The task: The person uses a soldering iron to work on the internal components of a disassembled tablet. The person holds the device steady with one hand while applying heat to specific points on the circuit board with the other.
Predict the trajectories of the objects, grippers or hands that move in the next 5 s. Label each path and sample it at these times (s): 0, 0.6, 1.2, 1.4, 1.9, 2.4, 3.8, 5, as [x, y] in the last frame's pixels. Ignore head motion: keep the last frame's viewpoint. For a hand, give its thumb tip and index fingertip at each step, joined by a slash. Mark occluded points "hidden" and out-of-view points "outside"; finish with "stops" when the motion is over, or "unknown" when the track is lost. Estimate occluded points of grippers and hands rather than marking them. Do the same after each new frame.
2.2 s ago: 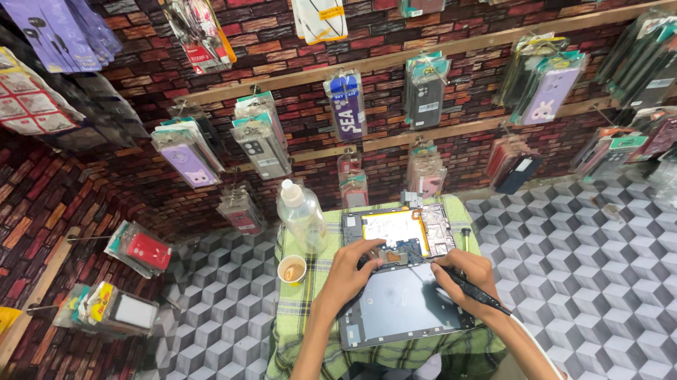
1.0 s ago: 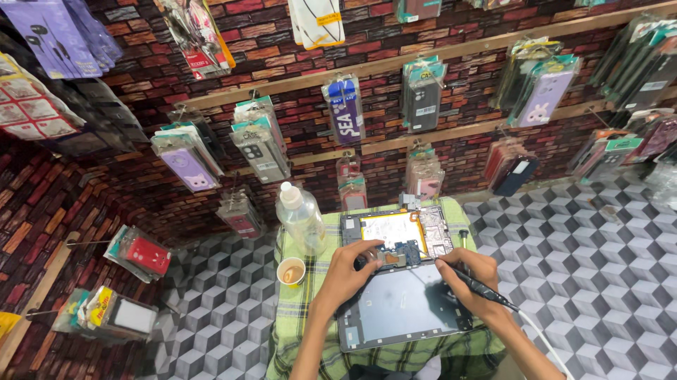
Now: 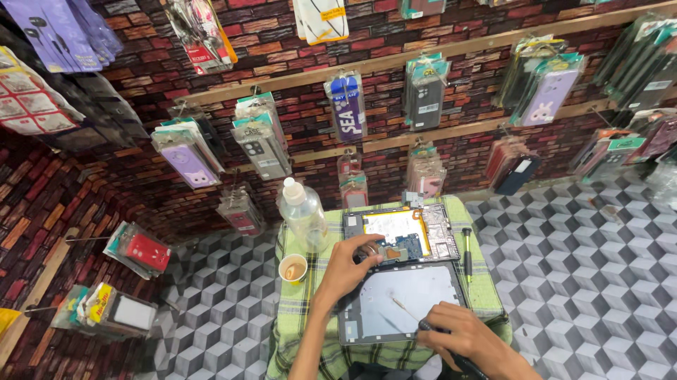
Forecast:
black soldering iron with white cord: [450, 351] [437, 352] [443, 334] [441, 315] [433, 308] [457, 264] [472, 268] [468, 267]
black-framed tablet screen panel: [403, 302] [405, 302] [411, 282] [403, 271] [397, 259] [394, 256] stops
right hand: [427, 349]/[421, 337] [435, 367]/[429, 354] [428, 333]/[432, 330] [436, 320]/[428, 309] [426, 303]/[415, 291] [433, 249]/[431, 235] [438, 249]/[445, 255] [435, 249]/[441, 254]

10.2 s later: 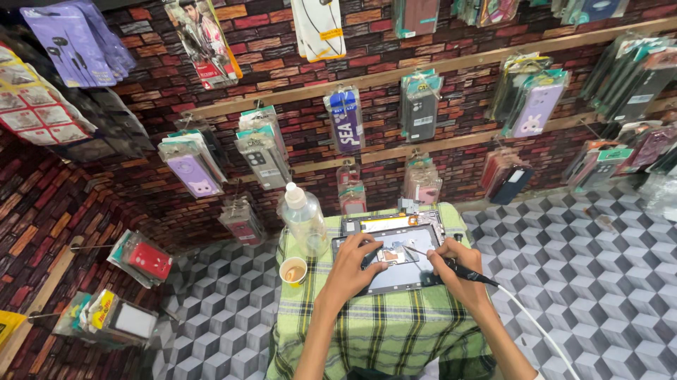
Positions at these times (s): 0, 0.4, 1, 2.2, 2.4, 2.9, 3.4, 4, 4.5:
left hand: [386, 268]/[380, 245] [387, 268]/[381, 244] [387, 271]/[381, 249] [382, 276]/[380, 254] [381, 278]/[378, 257] stops
right hand: [430, 253]/[436, 259] [430, 252]/[437, 260] [432, 254]/[438, 260] [435, 260]/[440, 264] stops

